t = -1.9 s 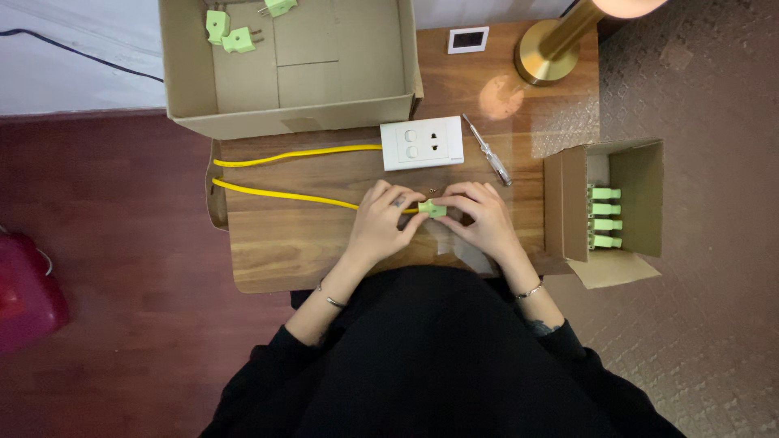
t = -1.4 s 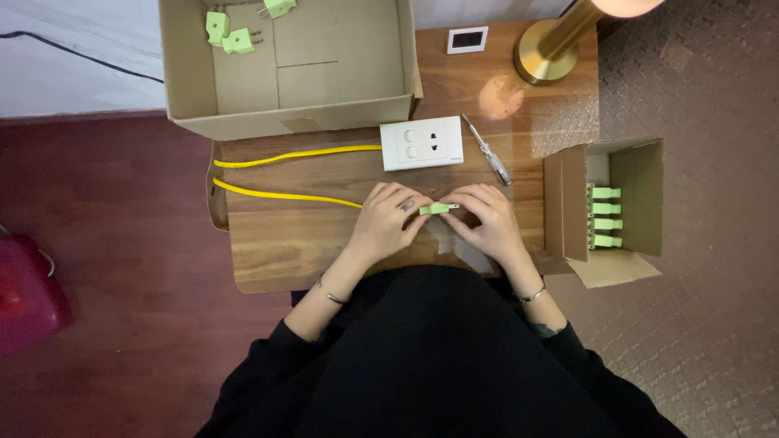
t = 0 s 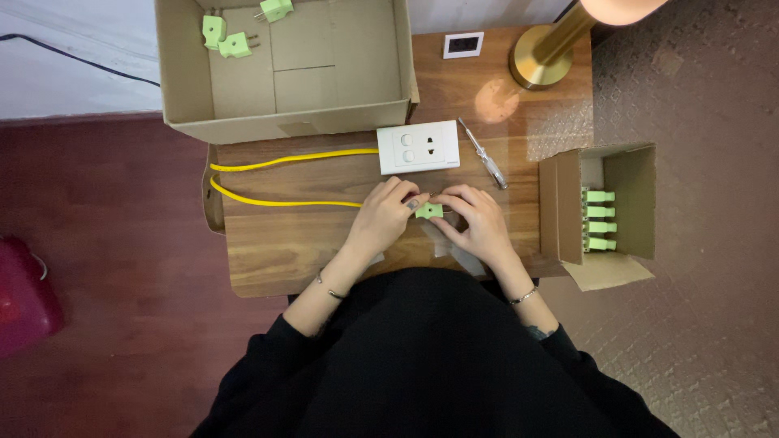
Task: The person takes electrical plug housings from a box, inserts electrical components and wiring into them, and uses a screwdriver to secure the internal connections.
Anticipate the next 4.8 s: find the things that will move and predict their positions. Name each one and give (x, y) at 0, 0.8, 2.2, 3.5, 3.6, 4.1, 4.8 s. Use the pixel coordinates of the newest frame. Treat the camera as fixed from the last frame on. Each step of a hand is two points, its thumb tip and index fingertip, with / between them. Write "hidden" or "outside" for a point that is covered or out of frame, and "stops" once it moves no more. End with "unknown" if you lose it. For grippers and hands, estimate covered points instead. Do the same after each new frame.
green two-pin plug: (430, 212) (429, 210) (435, 210) (436, 211) (437, 210) (423, 194) (421, 189)
left hand: (420, 200)/(417, 203) (413, 200)/(409, 197) (425, 220)/(425, 215) (422, 216)/(428, 212) (420, 216)/(426, 211) (419, 209)/(418, 193) (419, 199)/(419, 192)
right hand: (432, 220)/(433, 201) (430, 218)/(432, 201) (432, 217)/(432, 201) (434, 220)/(433, 202) (434, 220)/(434, 201) (443, 195)/(443, 189) (437, 192)/(436, 190)

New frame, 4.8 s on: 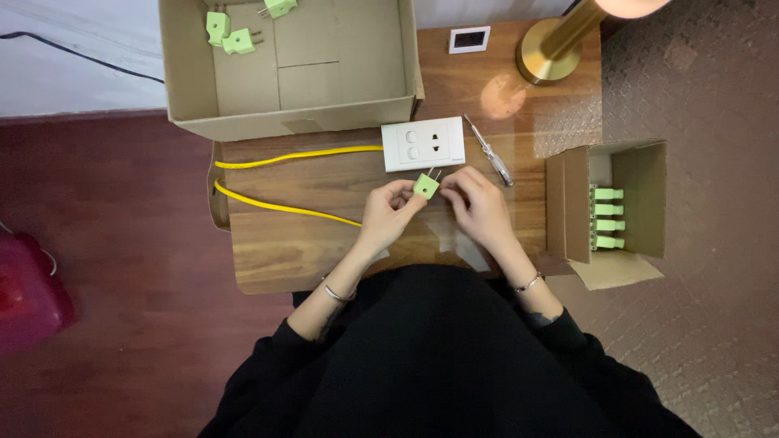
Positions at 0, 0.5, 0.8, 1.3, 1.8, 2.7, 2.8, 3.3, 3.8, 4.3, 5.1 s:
clear-handled screwdriver: (489, 153) (489, 153) (489, 153) (490, 154) (509, 172) (464, 207) stops
right hand: (441, 189)/(441, 188) (435, 191)/(434, 192) (434, 191)/(433, 191) (495, 170)/(510, 159) (515, 183)/(522, 177) (473, 213)/(476, 211) (474, 211)/(478, 210) (473, 209)/(477, 208) (470, 213)/(474, 207) (466, 214)/(466, 211) (465, 212)/(477, 210)

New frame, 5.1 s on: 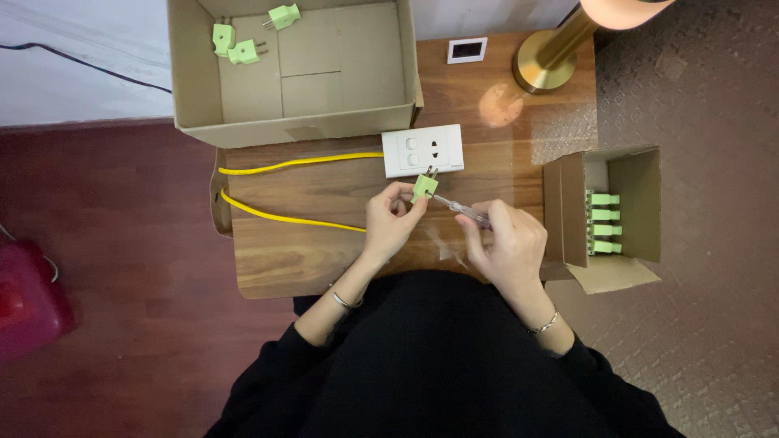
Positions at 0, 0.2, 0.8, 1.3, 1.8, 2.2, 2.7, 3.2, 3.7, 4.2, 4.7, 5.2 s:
right hand: (464, 217)/(476, 215) (469, 220)/(471, 211) (471, 216)/(474, 201) (469, 215)/(470, 200) (470, 216)/(474, 198) (468, 218)/(472, 197) (467, 214)/(480, 212) (461, 218)/(462, 214) (465, 212)/(483, 209) (467, 216)/(476, 212) (468, 219)/(473, 209) (466, 211)/(482, 220)

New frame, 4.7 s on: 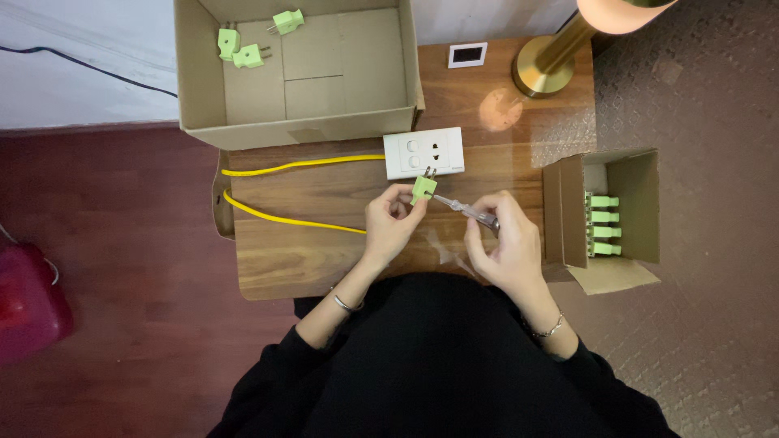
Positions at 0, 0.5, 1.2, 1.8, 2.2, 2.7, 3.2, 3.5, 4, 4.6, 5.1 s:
green two-pin plug: (425, 189) (424, 189) (422, 189) (422, 188) (427, 191) (419, 187) (423, 187) (432, 187) (439, 167) (447, 144) (443, 147)
yellow cable: (293, 223) (294, 223) (294, 223) (294, 222) (294, 222) (291, 222) (293, 219) (299, 218) (315, 207) (329, 169) (330, 170)
clear-handled screwdriver: (464, 209) (461, 208) (463, 206) (456, 207) (473, 204) (491, 193) (458, 201) (455, 201) (450, 198) (444, 193) (444, 193)
left hand: (423, 202)/(420, 192) (422, 202)/(421, 192) (420, 204)/(418, 192) (420, 204)/(418, 192) (423, 205)/(421, 193) (415, 201)/(413, 188) (420, 201)/(418, 188) (427, 200)/(426, 186) (437, 193)/(432, 175) (419, 171)/(405, 152) (421, 169)/(409, 145)
right hand: (469, 220)/(473, 209) (467, 212)/(482, 221) (468, 215)/(473, 209) (461, 208)/(472, 214) (481, 203)/(484, 205) (493, 206)/(505, 206) (465, 211)/(466, 205) (455, 207)/(456, 199) (444, 183)/(435, 178) (441, 153)/(443, 138) (431, 155)/(440, 140)

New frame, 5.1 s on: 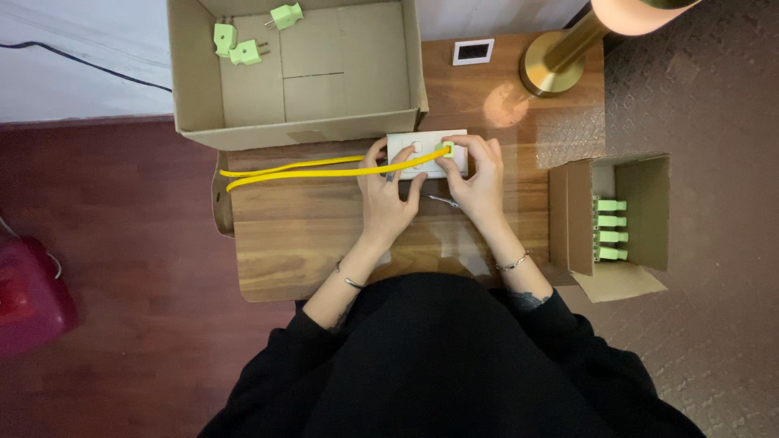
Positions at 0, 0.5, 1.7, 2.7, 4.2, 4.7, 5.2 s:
clear-handled screwdriver: (452, 203) (452, 203) (452, 203) (452, 203) (508, 178) (507, 191) (507, 191)
left hand: (425, 173)/(413, 148) (423, 172)/(417, 146) (415, 160)/(401, 142) (431, 175)/(415, 142) stops
right hand: (436, 157)/(445, 143) (432, 157)/(441, 143) (433, 158)/(441, 143) (433, 158)/(441, 142) (507, 189)/(516, 182) (440, 168)/(450, 142) (434, 162)/(442, 140)

